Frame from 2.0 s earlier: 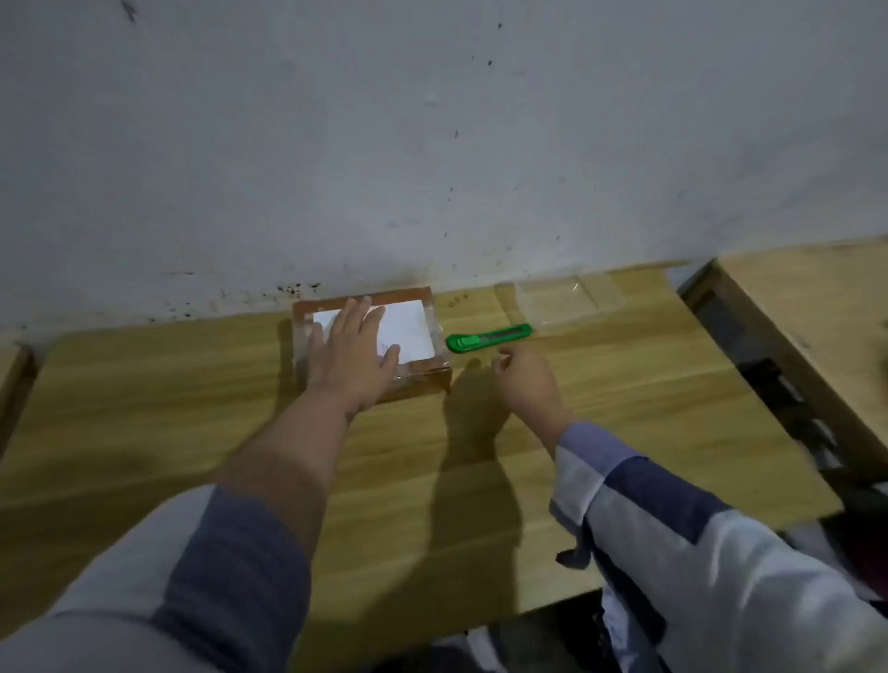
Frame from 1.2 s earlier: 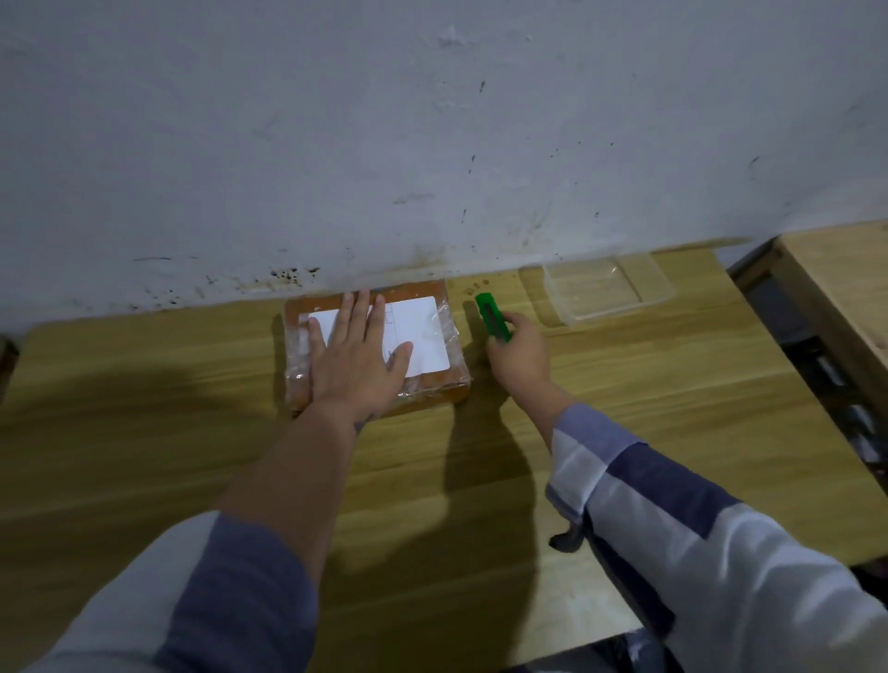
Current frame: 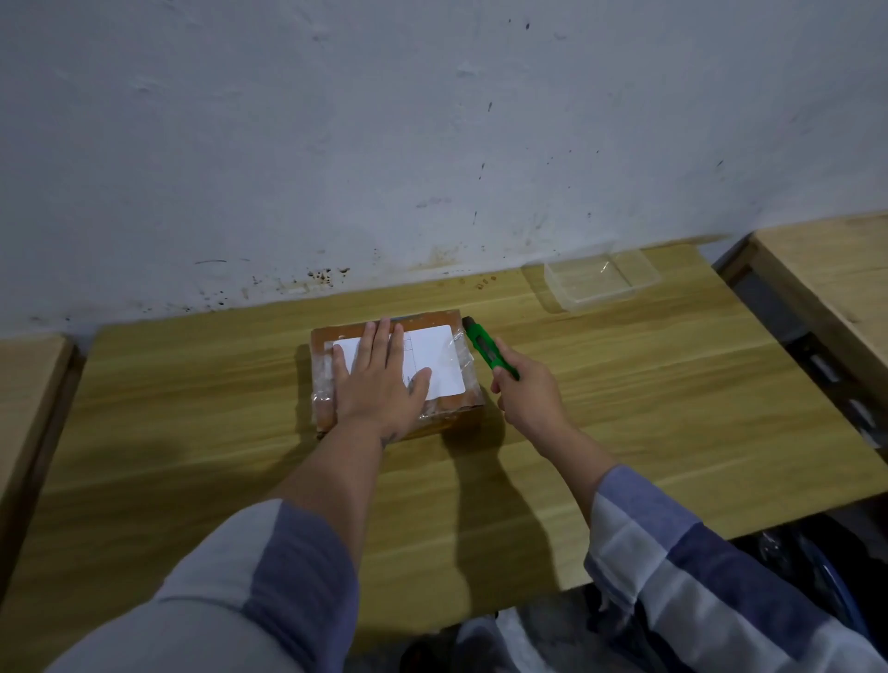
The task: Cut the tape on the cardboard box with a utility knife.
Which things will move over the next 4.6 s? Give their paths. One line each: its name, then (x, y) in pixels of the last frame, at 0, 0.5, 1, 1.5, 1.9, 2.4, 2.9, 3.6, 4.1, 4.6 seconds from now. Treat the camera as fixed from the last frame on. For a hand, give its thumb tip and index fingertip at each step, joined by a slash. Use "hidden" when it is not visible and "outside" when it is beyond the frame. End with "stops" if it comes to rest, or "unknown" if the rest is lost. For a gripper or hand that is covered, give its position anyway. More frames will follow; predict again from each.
cardboard box with white label: (397, 372) (395, 372) (394, 370) (395, 373) (396, 374) (397, 373) (396, 374) (396, 374) (394, 367) (408, 344)
green utility knife: (490, 350) (493, 348) (490, 347) (486, 353) (488, 364) (489, 375) (494, 392) (531, 418) (505, 372) (507, 280)
left hand: (424, 362)/(396, 319) (423, 362)/(395, 319) (430, 364)/(393, 319) (432, 365)/(393, 319) (433, 365)/(394, 320) (433, 365)/(394, 319) (433, 366)/(394, 321) (434, 367)/(395, 322) (420, 354)/(420, 312) (427, 349)/(407, 298)
right hand: (498, 367)/(498, 334) (509, 364)/(504, 333) (500, 360)/(495, 329) (499, 365)/(492, 331) (500, 378)/(495, 340) (503, 392)/(497, 351) (509, 411)/(501, 369) (536, 434)/(547, 382) (455, 389)/(479, 359) (483, 315)/(484, 284)

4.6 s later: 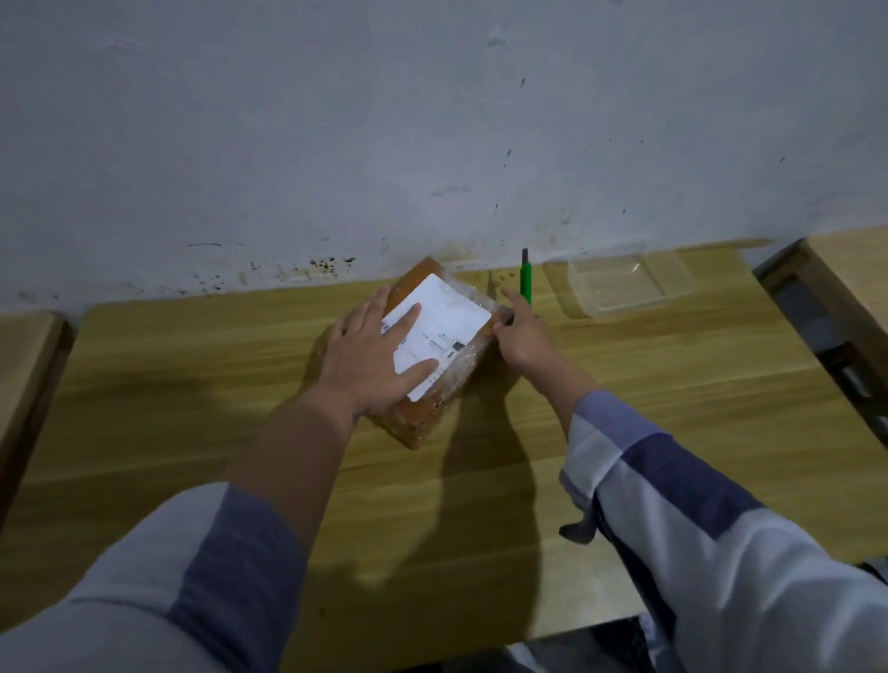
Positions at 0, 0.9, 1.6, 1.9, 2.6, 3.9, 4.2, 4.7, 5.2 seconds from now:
cardboard box with white label: (413, 347) (431, 367) (432, 370) (430, 368) (434, 366) (437, 369) (435, 369) (442, 378) (450, 347)
green utility knife: (526, 283) (522, 352) (531, 337) (517, 341) (506, 346) (506, 414) (514, 421) (523, 414) (555, 393)
left hand: (433, 356)/(415, 297) (481, 375)/(467, 328) (486, 385)/(466, 331) (479, 385)/(464, 330) (476, 383)/(465, 327) (476, 375)/(465, 331) (472, 377)/(463, 333) (442, 449)/(430, 357) (476, 413)/(442, 341)
right hand: (497, 320)/(500, 284) (527, 370)/(529, 332) (539, 356)/(535, 318) (528, 361)/(521, 322) (513, 371)/(503, 326) (510, 443)/(504, 390) (519, 439)/(512, 387) (511, 429)/(512, 417) (551, 405)/(557, 369)

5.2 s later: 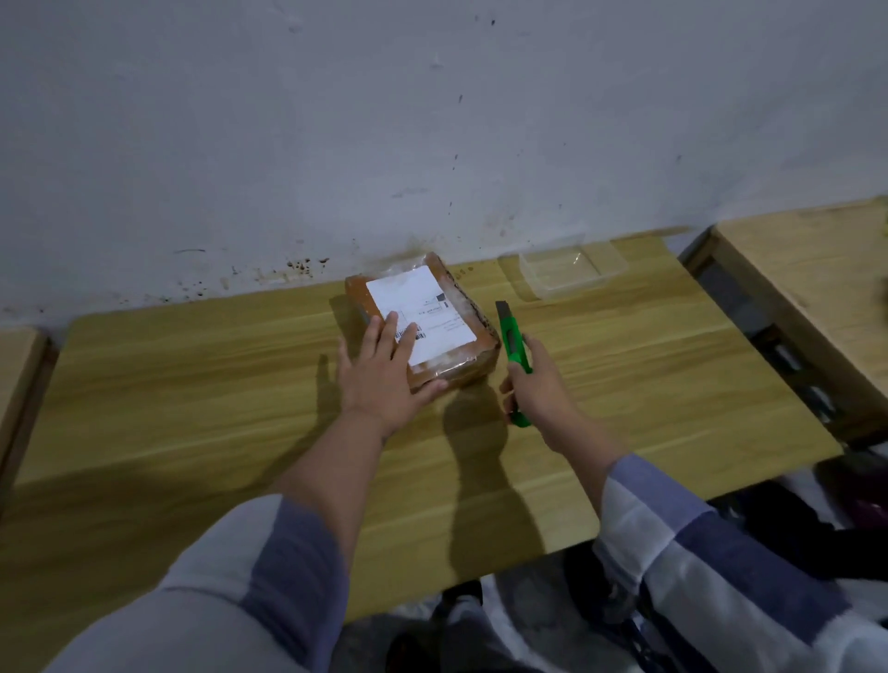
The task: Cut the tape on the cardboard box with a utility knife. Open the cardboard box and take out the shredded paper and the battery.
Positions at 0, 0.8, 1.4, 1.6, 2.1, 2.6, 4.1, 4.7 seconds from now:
green utility knife: (515, 355) (500, 401) (486, 404) (483, 407) (464, 421) (464, 430) (511, 314) (496, 325)
left hand: (448, 376)/(414, 319) (440, 392)/(427, 326) (449, 388)/(426, 326) (449, 388)/(427, 327) (439, 386)/(425, 327) (435, 387)/(424, 327) (443, 338)/(412, 298) (447, 340)/(416, 302)
right hand: (513, 364)/(516, 336) (501, 411)/(510, 373) (485, 411)/(495, 374) (483, 414)/(493, 377) (466, 424)/(475, 387) (466, 435)/(472, 394) (502, 315)/(514, 306) (424, 263)/(414, 251)

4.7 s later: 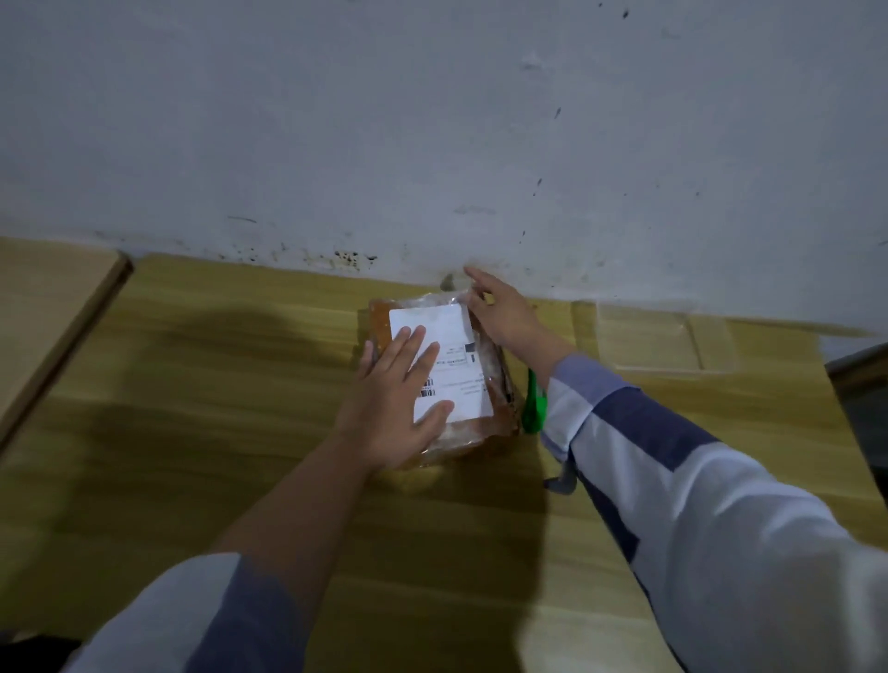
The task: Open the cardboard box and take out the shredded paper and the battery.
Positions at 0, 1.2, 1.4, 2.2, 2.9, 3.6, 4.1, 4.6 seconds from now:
cardboard box with white label: (438, 375) (317, 419) (307, 423) (321, 417) (318, 419) (318, 422) (312, 424) (296, 430)
left hand: (450, 397)/(436, 338) (301, 456)/(308, 386) (286, 483)/(243, 367) (259, 477)/(248, 400) (249, 468)/(243, 400) (264, 477)/(245, 400) (263, 465)/(239, 396) (246, 437)/(232, 374)
right hand: (463, 294)/(460, 274) (396, 446)/(430, 408) (327, 455)/(336, 420) (235, 464)/(253, 432) (216, 453)/(235, 441) (278, 460)/(287, 426) (279, 453)/(295, 440) (263, 438)/(277, 423)

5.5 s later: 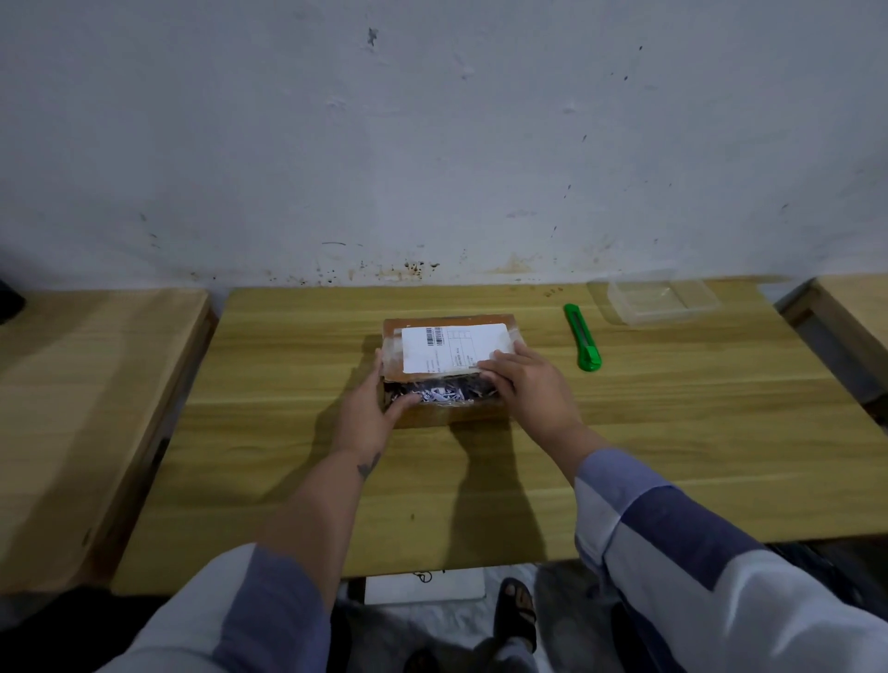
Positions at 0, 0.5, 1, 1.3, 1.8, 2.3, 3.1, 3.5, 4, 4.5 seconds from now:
cardboard box with white label: (452, 366) (455, 366) (454, 369) (458, 358) (455, 339) stops
bunch of white shredded paper: (447, 393) (447, 393) (447, 393) (447, 393) (447, 393) (447, 393) (472, 334) (489, 306) (714, 332) (764, 382)
mint green battery pack: hidden hidden hidden hidden hidden hidden hidden (430, 371) (609, 373) hidden
left hand: (420, 391)/(377, 346) (416, 383)/(390, 353) (426, 364)/(379, 315) (415, 314)/(371, 265) (407, 292)/(400, 245) (447, 343)/(439, 305) (448, 384)/(451, 334) (460, 342)/(468, 285) (643, 341)/(663, 288) (700, 385)/(709, 341)
right hand: (486, 374)/(483, 367) (490, 364)/(491, 362) (491, 337)/(495, 319) (532, 298)/(521, 271) (495, 281)/(495, 241) (477, 328)/(472, 317) (479, 371)/(454, 330) (482, 333)/(464, 281) (675, 338)/(668, 285) (720, 401)/(716, 349)

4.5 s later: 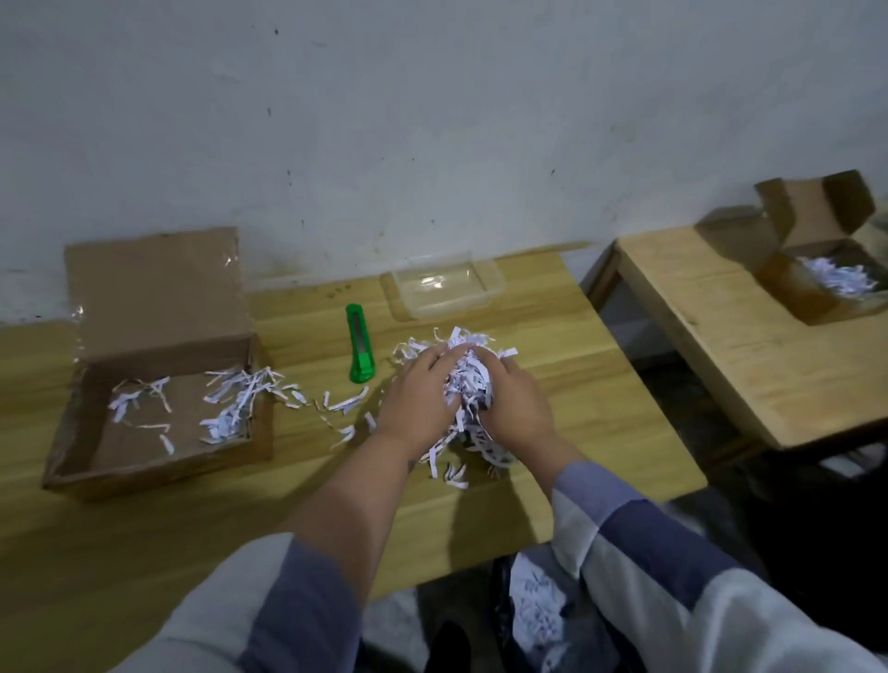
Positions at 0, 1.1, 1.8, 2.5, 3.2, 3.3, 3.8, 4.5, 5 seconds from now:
bunch of white shredded paper: (465, 393) (452, 388) (453, 384) (465, 401) (465, 401) (465, 401) (465, 401) (446, 407) (435, 422)
mint green battery pack: hidden (411, 416) (412, 413) (446, 362) (434, 350) (454, 326) (529, 313) stops
left hand: (453, 389)/(461, 339) (398, 374)/(393, 357) (392, 391)/(381, 369) (462, 386)/(432, 337) (451, 378)/(433, 337) (441, 380)/(433, 354) (462, 403)/(457, 359) (438, 426)/(443, 380) (426, 444)/(426, 402)
right hand: (481, 401)/(475, 344) (515, 403)/(489, 371) (405, 420)/(418, 407) (462, 358)/(459, 357) (439, 335)/(442, 322) (469, 314)/(466, 308) (535, 305)/(534, 299) (473, 400)/(472, 391) (468, 385)/(460, 371)

